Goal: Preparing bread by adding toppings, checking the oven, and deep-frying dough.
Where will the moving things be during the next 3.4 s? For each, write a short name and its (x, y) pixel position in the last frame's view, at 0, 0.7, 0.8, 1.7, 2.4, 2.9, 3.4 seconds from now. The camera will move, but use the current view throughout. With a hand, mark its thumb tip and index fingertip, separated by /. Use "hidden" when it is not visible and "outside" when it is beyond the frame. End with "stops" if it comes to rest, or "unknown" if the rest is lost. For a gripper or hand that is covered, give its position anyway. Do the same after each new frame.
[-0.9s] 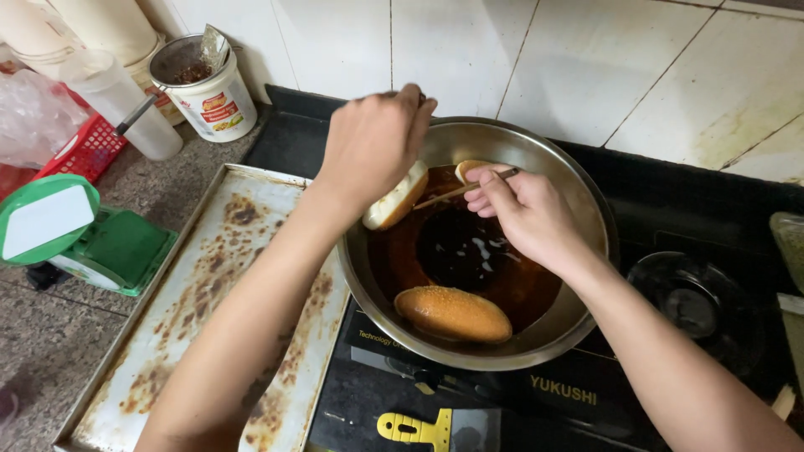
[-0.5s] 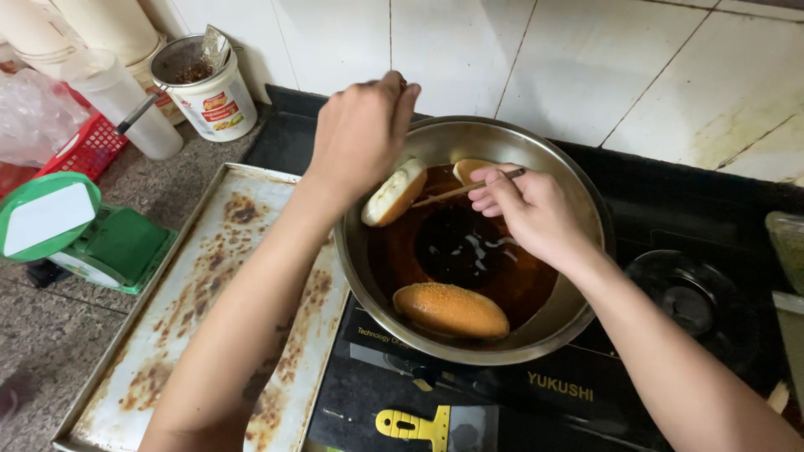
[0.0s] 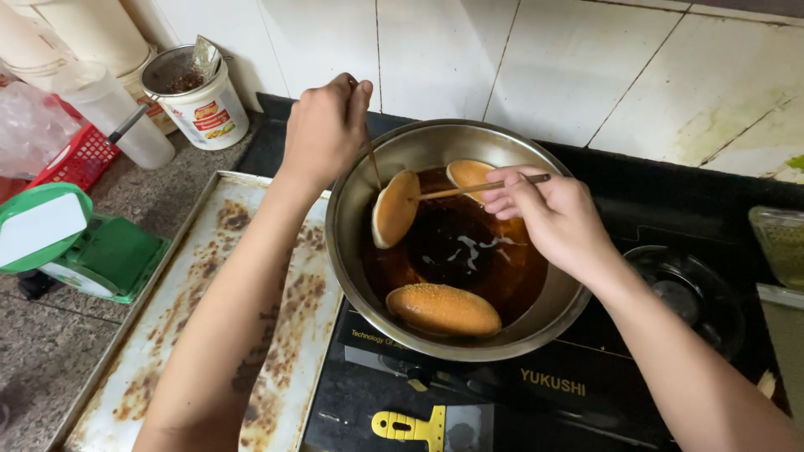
wooden chopstick: (371, 151) (387, 158) (389, 159) (407, 66) (801, 332) outside outside
wooden chopstick: (479, 188) (480, 208) (481, 208) (611, 159) outside outside outside
left hand: (365, 85)/(356, 114) (393, 112)/(382, 130) (394, 113)/(384, 130) (382, 66)/(388, 57) (442, 259)/(445, 237) outside outside
right hand: (508, 180)/(490, 183) (508, 198)/(487, 200) (507, 199)/(486, 200) (636, 166)/(619, 146) (631, 273)/(610, 250) outside outside

